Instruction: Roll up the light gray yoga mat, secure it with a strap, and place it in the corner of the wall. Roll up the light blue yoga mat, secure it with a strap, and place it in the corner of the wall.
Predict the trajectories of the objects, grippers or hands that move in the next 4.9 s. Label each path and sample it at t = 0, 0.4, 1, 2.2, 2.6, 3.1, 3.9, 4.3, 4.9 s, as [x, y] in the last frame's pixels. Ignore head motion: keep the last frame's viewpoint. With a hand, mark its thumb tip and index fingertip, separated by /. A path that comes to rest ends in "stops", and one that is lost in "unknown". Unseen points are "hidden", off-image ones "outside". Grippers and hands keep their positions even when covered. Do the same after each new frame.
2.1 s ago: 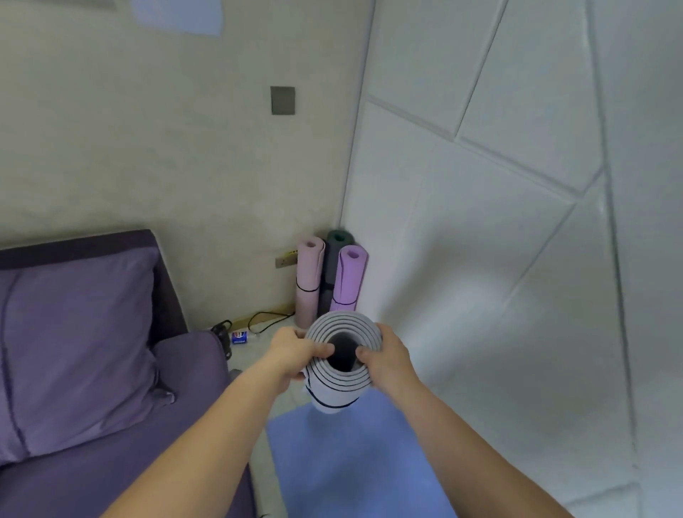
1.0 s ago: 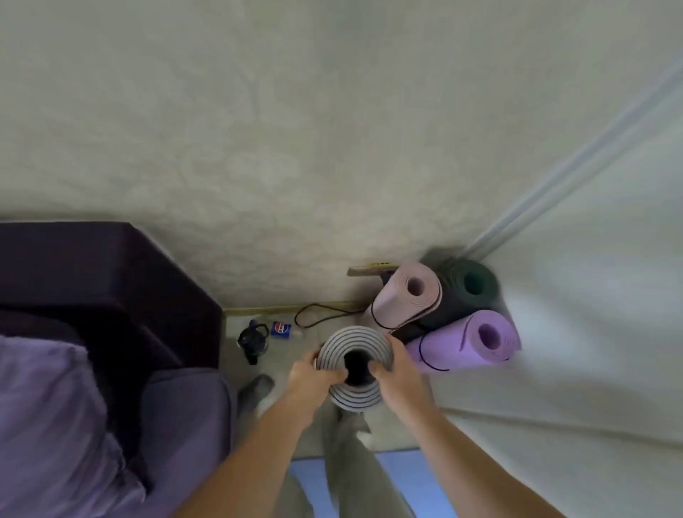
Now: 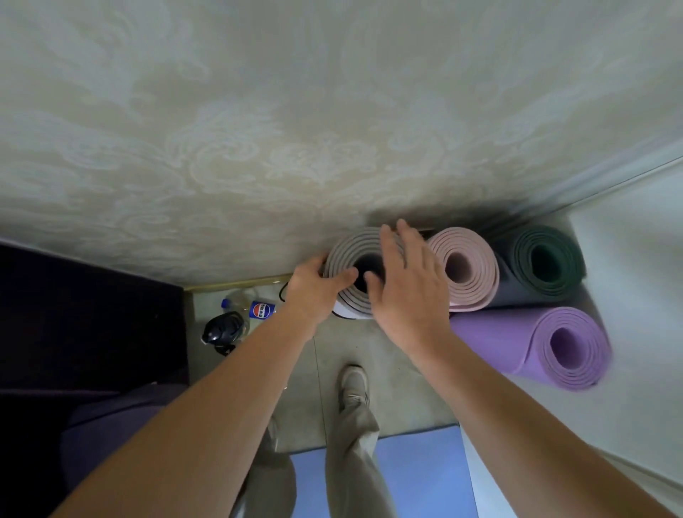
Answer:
light gray rolled yoga mat: [361, 274] [368, 288] [369, 283] [358, 299] [358, 299] [358, 299] hidden hidden hidden
left hand: [358, 269]/[346, 262] [361, 292]/[349, 292] [349, 281]/[339, 262] [270, 387]/[273, 392] unknown
right hand: [369, 273]/[389, 232] [372, 308]/[374, 261] [368, 295]/[368, 255] [434, 375]/[432, 337] unknown

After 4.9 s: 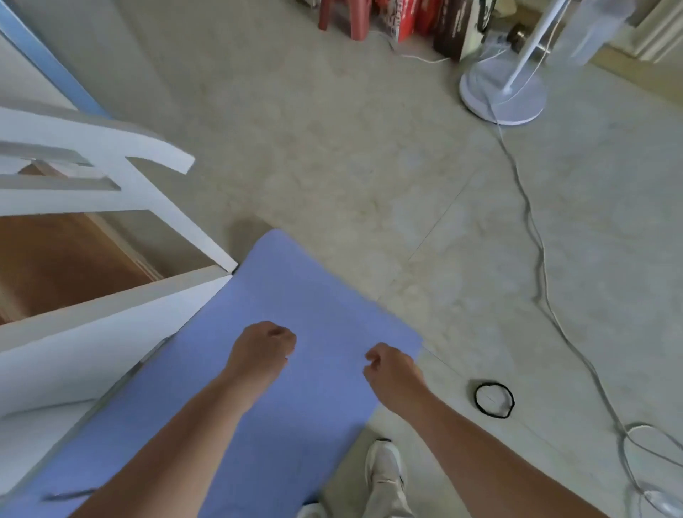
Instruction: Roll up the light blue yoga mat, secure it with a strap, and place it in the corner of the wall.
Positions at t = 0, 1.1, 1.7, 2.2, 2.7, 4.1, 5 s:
light blue yoga mat: [272, 411] [294, 389] hidden hidden hidden hidden hidden
left hand: [289, 342]/[292, 344] [262, 312]/[293, 287] unknown

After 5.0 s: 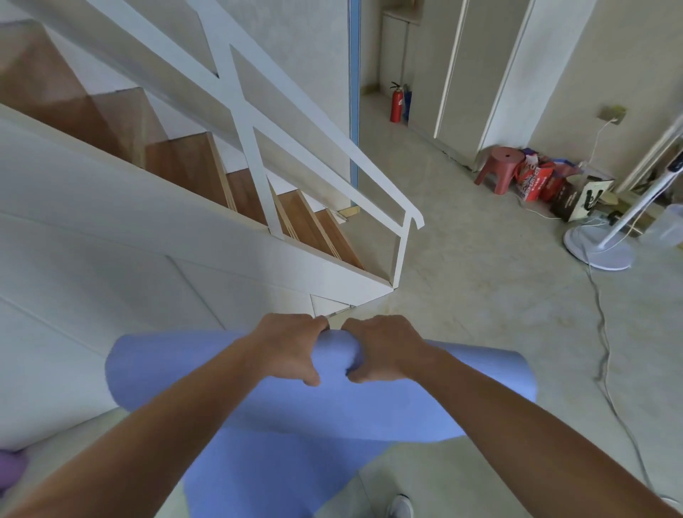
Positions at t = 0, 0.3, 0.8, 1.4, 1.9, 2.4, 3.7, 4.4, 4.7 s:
light blue yoga mat: [331, 387] [311, 383] [303, 382] [294, 376] [287, 377] [276, 385] [362, 319] [411, 352] [390, 349]
left hand: [313, 379]/[315, 338] [305, 374]/[302, 343] [295, 374]/[292, 343] [289, 370]/[287, 343] [292, 371]/[285, 347] [278, 381]/[273, 356] [356, 315]/[338, 279] [407, 374]/[393, 313] [384, 358]/[372, 326]
right hand: [350, 375]/[346, 340] [342, 386]/[330, 314] [339, 390]/[321, 313] [329, 367]/[307, 307] [334, 382]/[307, 306] [330, 391]/[295, 313] [394, 307]/[363, 257] [441, 362]/[416, 323] [432, 382]/[399, 310]

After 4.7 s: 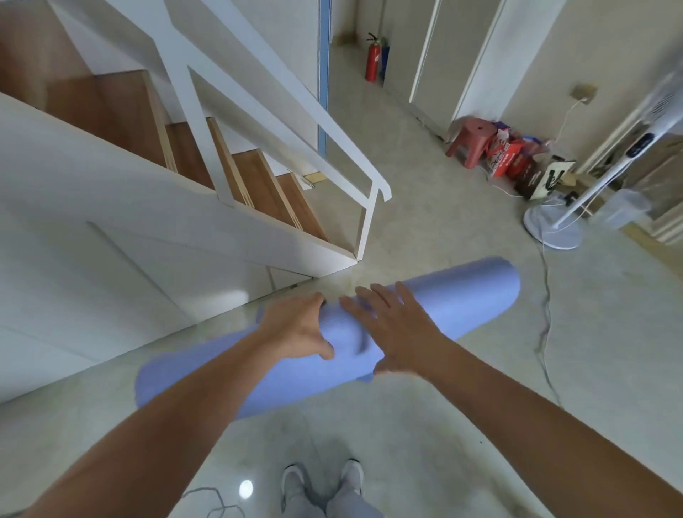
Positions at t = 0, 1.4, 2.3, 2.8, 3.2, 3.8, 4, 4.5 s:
light blue yoga mat: [339, 342] [347, 338] [357, 318] [407, 289] [418, 293] [436, 288] [437, 291] [414, 286]
left hand: [332, 353]/[321, 317] [349, 372]/[336, 295] [374, 307]/[343, 266] [432, 352]/[388, 256] [415, 353]/[423, 284] [425, 358]/[431, 288] [413, 361]/[434, 303] [412, 351]/[392, 284]
right hand: [382, 377]/[353, 299] [380, 340]/[350, 292] [388, 273]/[418, 275] [391, 265]/[430, 269] [440, 256]/[422, 259] [471, 252]/[449, 246] [446, 266]/[440, 249] [429, 267]/[439, 242]

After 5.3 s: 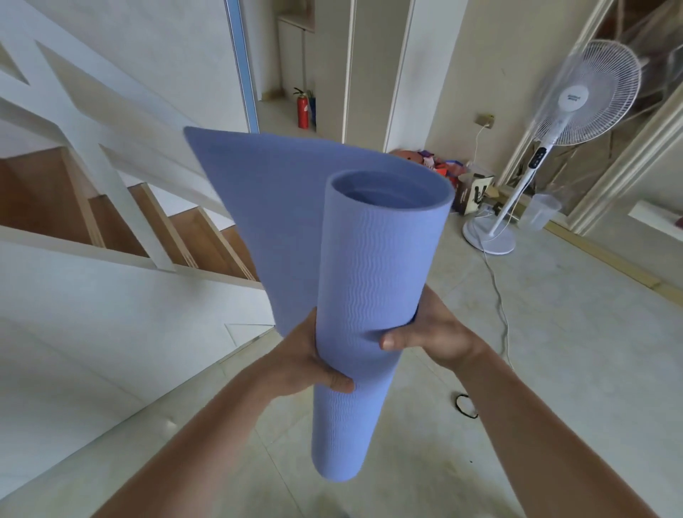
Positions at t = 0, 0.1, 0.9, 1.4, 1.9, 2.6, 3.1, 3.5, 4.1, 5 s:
light blue yoga mat: [363, 310] [357, 311] [355, 309] [359, 323] [360, 326] [460, 370] [451, 352] [449, 351] [445, 359] [442, 351]
left hand: [347, 396]/[346, 312] [351, 388]/[342, 310] [361, 350]/[341, 274] [343, 358]/[344, 300] [358, 315]/[352, 299] [465, 341]/[453, 348] [439, 332]/[440, 337] [439, 325]/[445, 331] [436, 329]/[436, 347] [435, 345]/[436, 325]
right hand: [373, 345]/[369, 273] [360, 337]/[377, 271] [335, 332]/[374, 272] [364, 336]/[369, 267] [380, 314]/[376, 295] [475, 340]/[466, 356] [461, 322]/[455, 344] [457, 327]/[454, 340] [450, 333]/[445, 345] [450, 335]/[440, 332]

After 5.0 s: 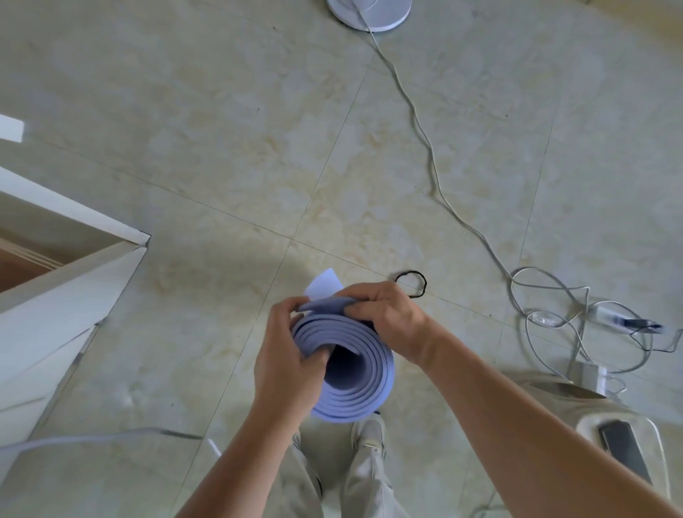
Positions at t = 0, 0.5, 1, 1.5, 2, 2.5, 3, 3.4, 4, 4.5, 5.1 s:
light blue yoga mat: [344, 363] [291, 334] [316, 301] [340, 293] [243, 275] [33, 431] [90, 369] [103, 379] [94, 393] [101, 388] [76, 347]
black elastic loop strap: [410, 284] [410, 284] [410, 284] [411, 288] [280, 224] [21, 389] [86, 334] [107, 351] [53, 366] [99, 348] [119, 366]
left hand: [326, 344]/[310, 301] [291, 297]/[276, 275] [381, 282]/[373, 274] [374, 262]/[371, 262] [223, 238]/[205, 239] outside [41, 371]/[40, 378] [51, 378]/[49, 384] [53, 389]/[47, 398] [57, 396]/[35, 379] [19, 349]/[15, 373]
right hand: [350, 312]/[328, 309] [310, 318]/[304, 291] [381, 296]/[379, 291] [404, 296]/[404, 296] [287, 257]/[283, 255] [82, 411]/[48, 425] [68, 339]/[106, 338] [105, 288]/[119, 305] outside [98, 339]/[88, 342] [103, 413]/[106, 415]

